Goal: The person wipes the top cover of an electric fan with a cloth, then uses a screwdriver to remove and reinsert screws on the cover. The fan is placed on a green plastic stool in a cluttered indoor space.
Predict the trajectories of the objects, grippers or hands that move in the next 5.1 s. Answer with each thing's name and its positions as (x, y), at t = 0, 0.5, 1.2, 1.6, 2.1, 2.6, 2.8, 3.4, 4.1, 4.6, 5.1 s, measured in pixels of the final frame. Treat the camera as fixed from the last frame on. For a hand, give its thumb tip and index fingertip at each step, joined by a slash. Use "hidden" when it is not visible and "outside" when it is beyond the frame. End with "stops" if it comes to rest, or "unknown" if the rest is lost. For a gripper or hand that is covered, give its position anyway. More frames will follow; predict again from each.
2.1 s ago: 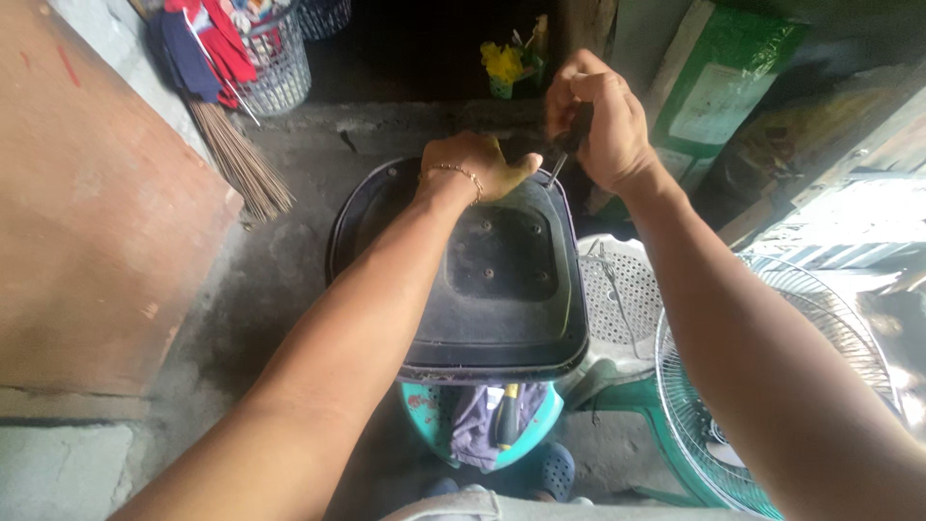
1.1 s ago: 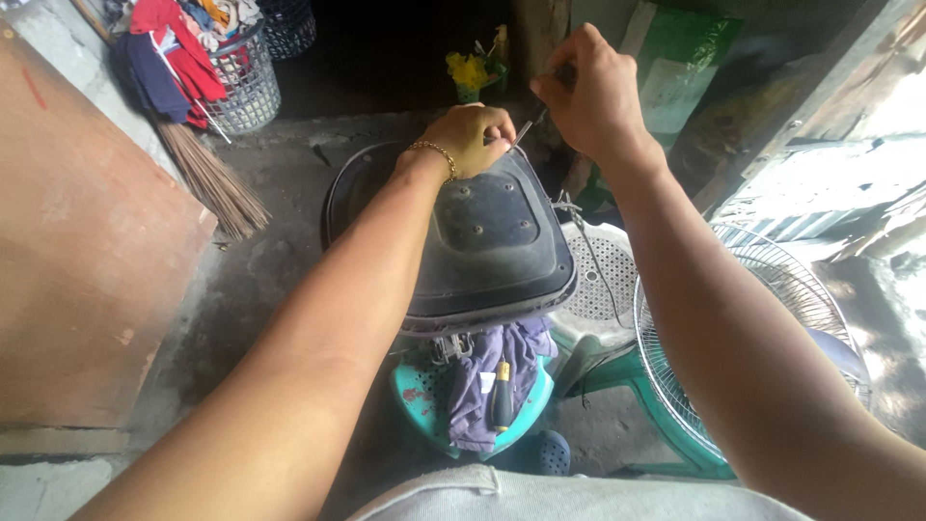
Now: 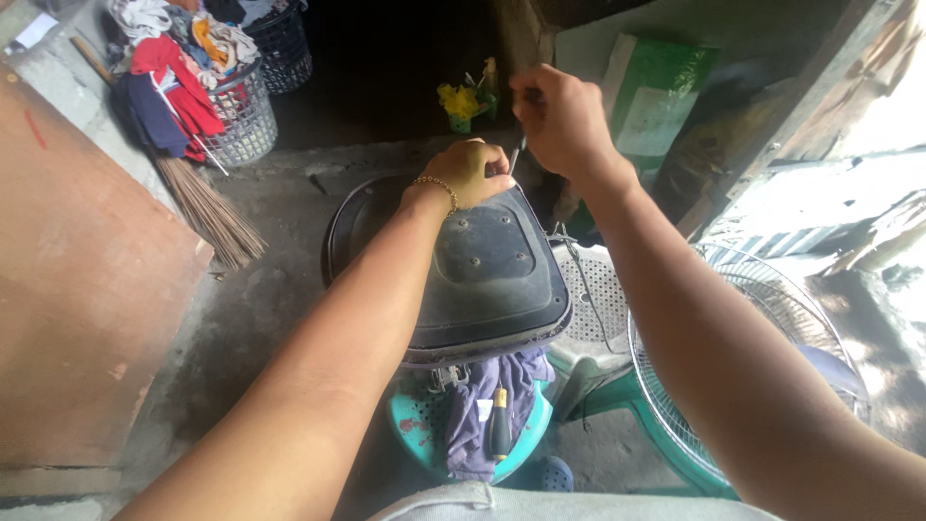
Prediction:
black-handled screwdriver: (527, 123) (543, 121) (530, 114) (546, 115) (534, 121) (553, 159) (585, 147) (583, 240) stops
left hand: (511, 184)/(502, 172) (522, 190)/(517, 179) (525, 183)/(512, 173) (517, 193)/(518, 180) (518, 184)/(502, 176) (516, 182)/(501, 172) (511, 185)/(511, 175) (507, 175)/(494, 161) (500, 176)/(494, 168) (482, 174)/(486, 169) (499, 174)/(490, 166)
right hand: (515, 102)/(512, 77) (532, 107)/(540, 70) (520, 95)/(521, 59) (539, 102)/(557, 74) (529, 106)/(532, 64) (532, 139)/(556, 148) (570, 151)/(583, 182) (544, 252)/(555, 267) (546, 250)/(554, 259) (546, 250)/(547, 261) (545, 252)/(546, 262)

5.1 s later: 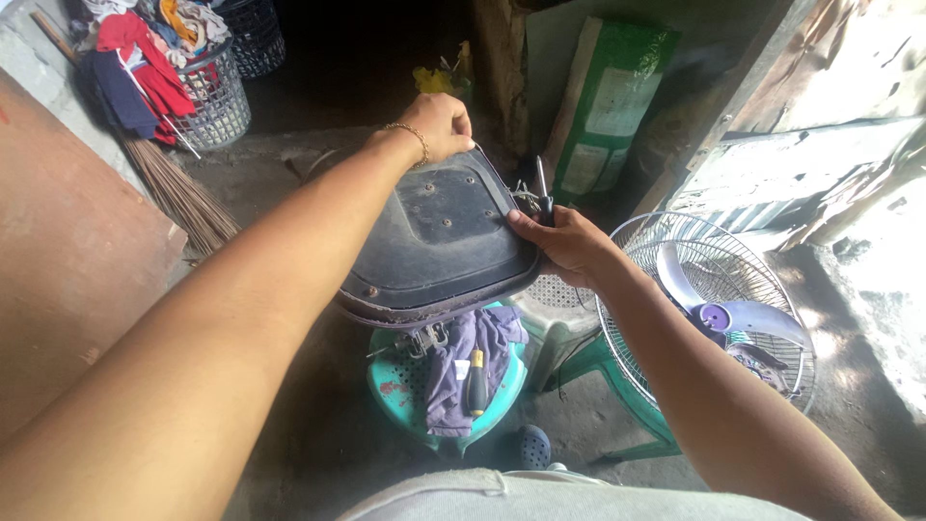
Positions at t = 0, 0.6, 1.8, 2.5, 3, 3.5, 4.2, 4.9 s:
electric fan body with black and purple base: (420, 230) (415, 227) (430, 196) (427, 202) (413, 186) (394, 209) (394, 203) (402, 203)
black-handled screwdriver: (546, 201) (543, 200) (549, 191) (549, 195) (531, 182) (507, 182) (503, 173) (505, 190)
left hand: (470, 146)/(462, 140) (485, 135)/(463, 138) (506, 124)/(498, 113) (501, 105)/(494, 115) (483, 294)/(475, 292) (478, 332)/(478, 334) (400, 309)/(395, 312) (452, 210)/(431, 188)
right hand: (513, 214)/(516, 227) (511, 212)/(518, 223) (518, 206)/(522, 214) (518, 208)/(523, 214) (501, 195)/(501, 202) (478, 183)/(475, 190) (477, 177)/(472, 184) (483, 214)/(497, 226)

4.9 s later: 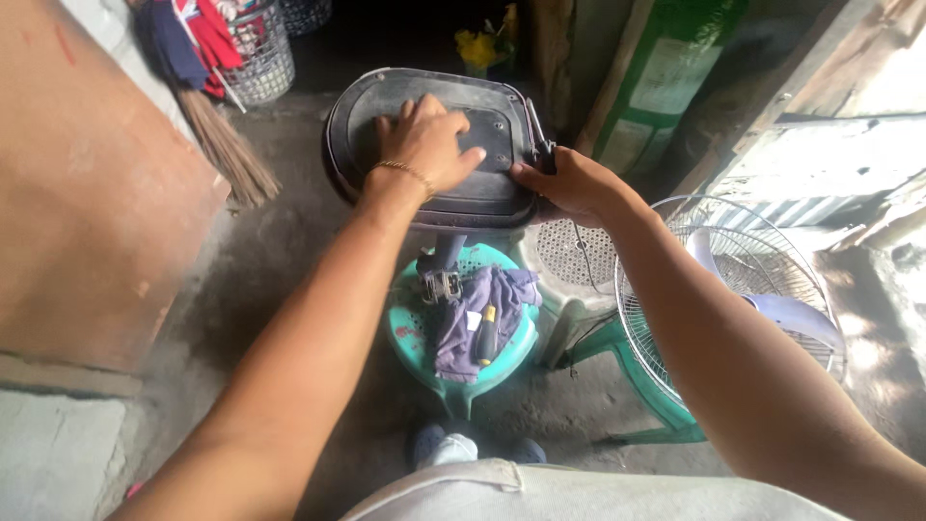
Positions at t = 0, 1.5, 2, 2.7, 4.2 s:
electric fan body with black and purple base: (435, 149) (462, 160) (478, 172) (481, 179) (467, 189)
black-handled screwdriver: (543, 146) (564, 104) (578, 105) (570, 102) (556, 112)
left hand: (486, 160)/(467, 136) (511, 140)/(505, 121) (540, 117)/(482, 80) (543, 112)/(484, 104) (532, 112)/(480, 109)
right hand: (517, 169)/(529, 184) (633, 26)/(594, 53) (644, 26)/(606, 61) (617, 21)/(589, 61) (568, 56)/(570, 90)

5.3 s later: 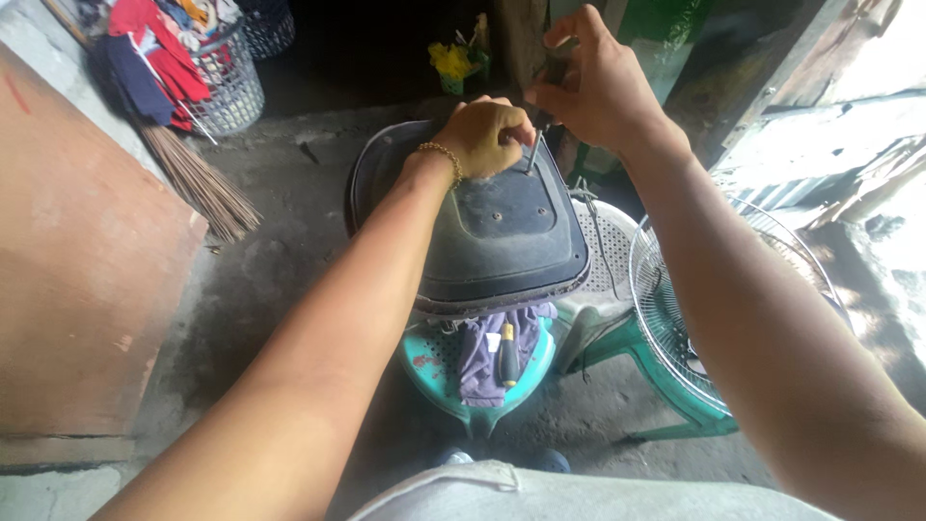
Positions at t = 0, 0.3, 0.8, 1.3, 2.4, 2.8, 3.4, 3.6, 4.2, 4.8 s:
black-handled screwdriver: (547, 104) (547, 103) (550, 99) (540, 86) (544, 79) (534, 82) (543, 84) (535, 82) (538, 82) (531, 81)
small metal screw: (528, 171) (528, 171) (528, 171) (518, 142) (521, 140) (517, 145) (516, 147) stops
left hand: (515, 141)/(524, 144) (516, 171)/(520, 146) (516, 170)/(521, 130) (513, 150)/(508, 141) (515, 148)/(504, 140) (516, 156)/(505, 146) stops
right hand: (538, 91)/(560, 47) (543, 89)/(539, 53) (545, 86)/(557, 42) (534, 70)/(546, 29) (532, 73)/(554, 40) (521, 59)/(529, 39) (528, 69)/(542, 36) (523, 69)/(531, 25) (540, 52)/(536, 51) (516, 65)/(523, 41)

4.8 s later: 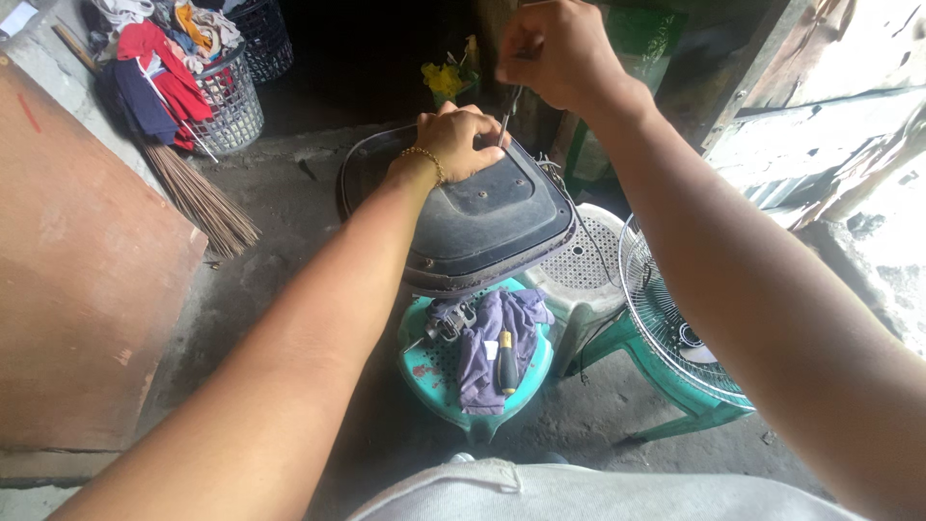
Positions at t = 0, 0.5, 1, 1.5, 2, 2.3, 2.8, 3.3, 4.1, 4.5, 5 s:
electric fan body with black and purple base: (456, 208) (451, 209) (449, 209) (454, 208) (450, 207) (456, 210) (460, 209) (465, 211) (461, 186) (471, 194) (470, 191)
black-handled screwdriver: (518, 87) (524, 91) (516, 92) (539, 78) (531, 145) (528, 142) (521, 136) (515, 131) (541, 318) (548, 373) (554, 362)
left hand: (504, 161)/(496, 150) (502, 160)/(486, 152) (502, 161)/(486, 154) (502, 160)/(486, 154) (496, 145)/(481, 142) (480, 101)/(475, 103) (476, 113)/(479, 106) (486, 127)/(485, 111) (538, 181)/(475, 125) (540, 200)/(487, 130) (525, 204)/(474, 139)
right hand: (503, 72)/(509, 50) (504, 78)/(523, 45) (502, 75)/(509, 40) (558, 36)/(554, 15) (509, 151)/(513, 141) (486, 155)/(511, 147) (499, 153)/(523, 152) (503, 151)/(515, 146) (596, 226)/(597, 236) (530, 323)/(539, 333) (519, 321)/(522, 330)

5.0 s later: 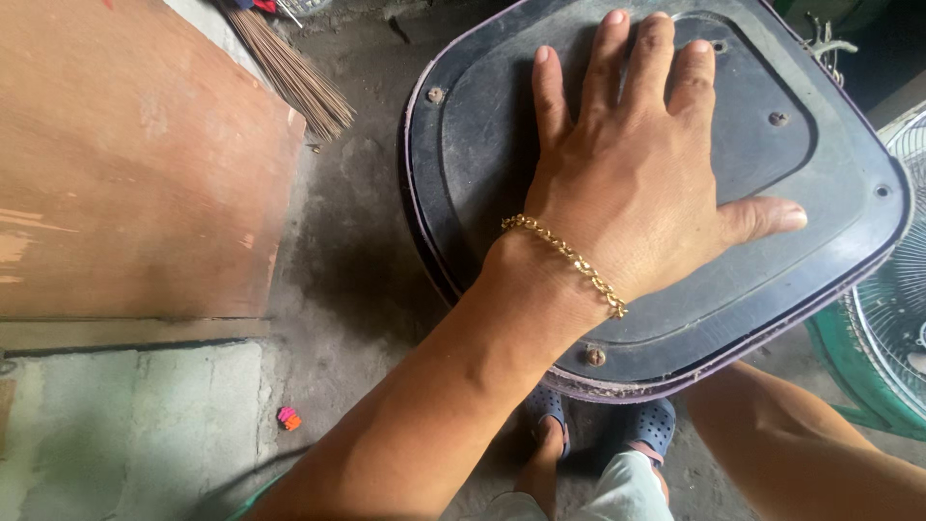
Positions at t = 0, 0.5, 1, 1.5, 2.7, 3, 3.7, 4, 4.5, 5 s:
electric fan body with black and purple base: (654, 166) (668, 173) (657, 189) (638, 182) (613, 182) (627, 192) (631, 201) (635, 189) (636, 189) (618, 161)
black-handled screwdriver: (689, 350) (701, 339) (713, 327) outside outside outside outside outside (895, 14) outside
left hand: (794, 219)/(691, 37) (809, 235)/(712, 41) (782, 279)/(780, 99) (836, 268)/(758, 65) (836, 260)/(717, 51) (846, 282)/(738, 60) (859, 280)/(746, 73) (855, 271)/(737, 72) (836, 292)/(747, 72) (803, 171)/(774, 96)
right hand: (641, 273)/(642, 282) (643, 269)/(637, 275) (719, 280)/(727, 272) outside outside outside outside outside outside outside

